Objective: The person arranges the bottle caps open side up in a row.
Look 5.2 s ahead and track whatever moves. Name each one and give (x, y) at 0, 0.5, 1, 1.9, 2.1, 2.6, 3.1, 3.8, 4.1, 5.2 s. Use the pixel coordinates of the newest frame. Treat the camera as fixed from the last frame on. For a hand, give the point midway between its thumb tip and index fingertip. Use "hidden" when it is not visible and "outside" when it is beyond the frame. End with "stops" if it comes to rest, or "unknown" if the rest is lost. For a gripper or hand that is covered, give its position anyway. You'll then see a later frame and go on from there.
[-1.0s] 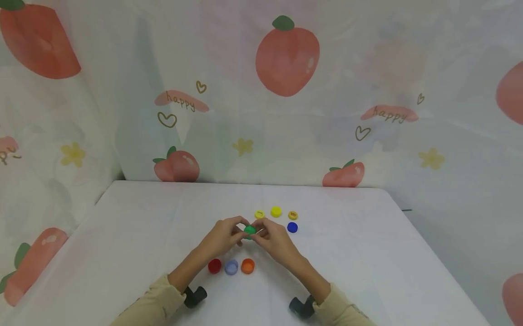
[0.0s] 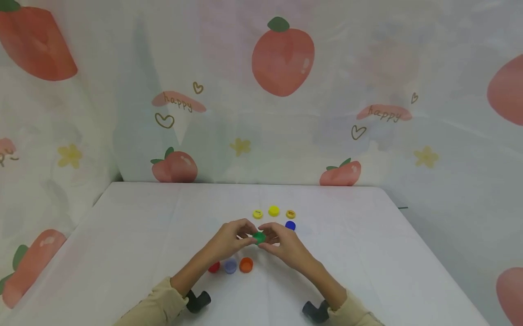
green bottle cap: (259, 237) (264, 250) (261, 261) stops
left hand: (267, 236) (268, 245) (267, 252) (265, 249) (260, 242) (255, 216) (261, 208) (265, 213) (264, 216) (270, 211)
right hand: (268, 237) (272, 252) (271, 260) (271, 261) (278, 247) (282, 221) (272, 213) stops

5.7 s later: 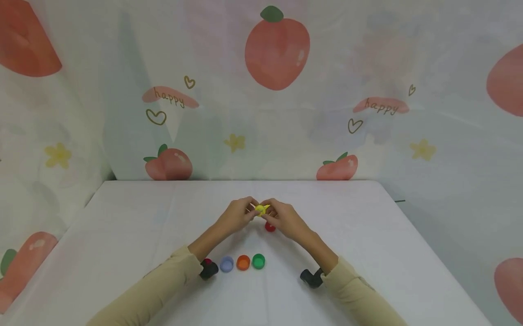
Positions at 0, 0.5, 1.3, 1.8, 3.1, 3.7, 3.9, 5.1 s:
pale yellow printed bottle cap: (261, 209) (264, 213) (269, 224) (273, 238) (272, 259) stops
left hand: (269, 210) (271, 212) (277, 225) (279, 233) (279, 248) (281, 242) (279, 230) (277, 218)
right hand: (272, 212) (275, 215) (280, 224) (282, 239) (282, 260) (282, 254) (286, 239) (283, 225)

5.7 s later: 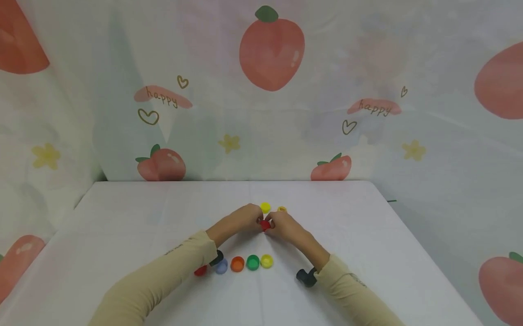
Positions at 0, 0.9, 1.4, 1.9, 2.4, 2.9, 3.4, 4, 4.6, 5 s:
red bottle cap: (265, 225) (267, 220) (271, 215) (278, 219) (280, 230) (280, 244) (281, 256) (280, 258) stops
left hand: (271, 226) (274, 219) (278, 218) (285, 223) (288, 233) (286, 240) (288, 246) (288, 251) (284, 244) (277, 222)
right hand: (275, 227) (277, 222) (281, 218) (289, 223) (290, 233) (291, 246) (292, 256) (290, 260) (290, 252) (289, 229)

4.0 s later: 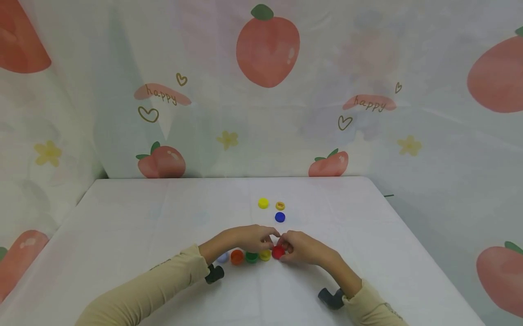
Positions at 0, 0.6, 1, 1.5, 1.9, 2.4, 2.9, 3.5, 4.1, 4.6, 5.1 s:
bright yellow bottle cap: (263, 203) (263, 203) (263, 203) (263, 203) (263, 203) (263, 203) (264, 201) (264, 201) (266, 203) (270, 203) (275, 204)
left hand: (286, 244) (282, 237) (275, 216) (271, 199) (270, 200) (270, 197) (269, 201) (270, 201) (273, 201) (279, 203) (281, 203)
right hand: (288, 252) (287, 245) (287, 223) (281, 204) (278, 199) (275, 202) (274, 203) (275, 202) (276, 205) (281, 205) (285, 206)

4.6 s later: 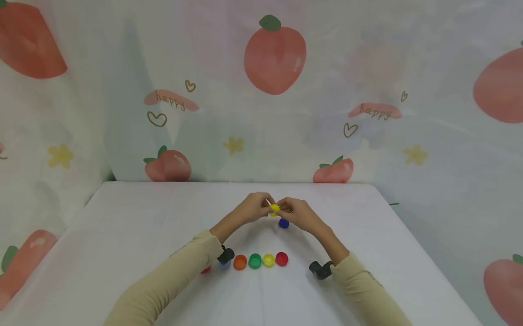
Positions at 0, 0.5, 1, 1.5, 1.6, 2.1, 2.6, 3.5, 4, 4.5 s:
bright yellow bottle cap: (275, 208) (279, 210) (283, 213) (292, 233) (293, 238) (296, 253) (296, 256) stops
left hand: (283, 208) (286, 208) (291, 213) (297, 228) (298, 231) (297, 246) (296, 250) (290, 226) (292, 215) (289, 215)
right hand: (285, 210) (289, 211) (294, 215) (302, 234) (304, 239) (306, 255) (306, 258) (303, 234) (303, 221) (297, 221)

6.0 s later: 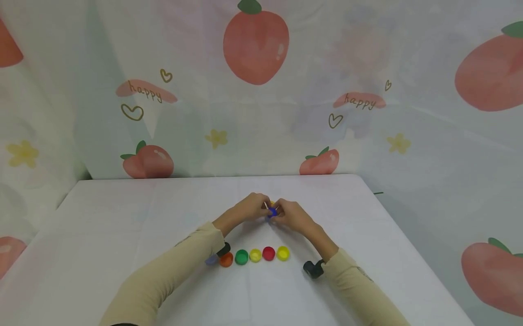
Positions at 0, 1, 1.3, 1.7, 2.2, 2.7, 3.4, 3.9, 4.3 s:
dark blue bottle cap: (273, 212) (281, 208) (281, 213) (289, 221) (295, 238) (296, 249) stops
left hand: (280, 211) (288, 208) (291, 214) (294, 219) (298, 234) (287, 234) (277, 219) (274, 210) (275, 207)
right hand: (282, 214) (289, 211) (293, 214) (297, 221) (302, 239) (303, 250) (298, 235) (291, 211) (285, 207)

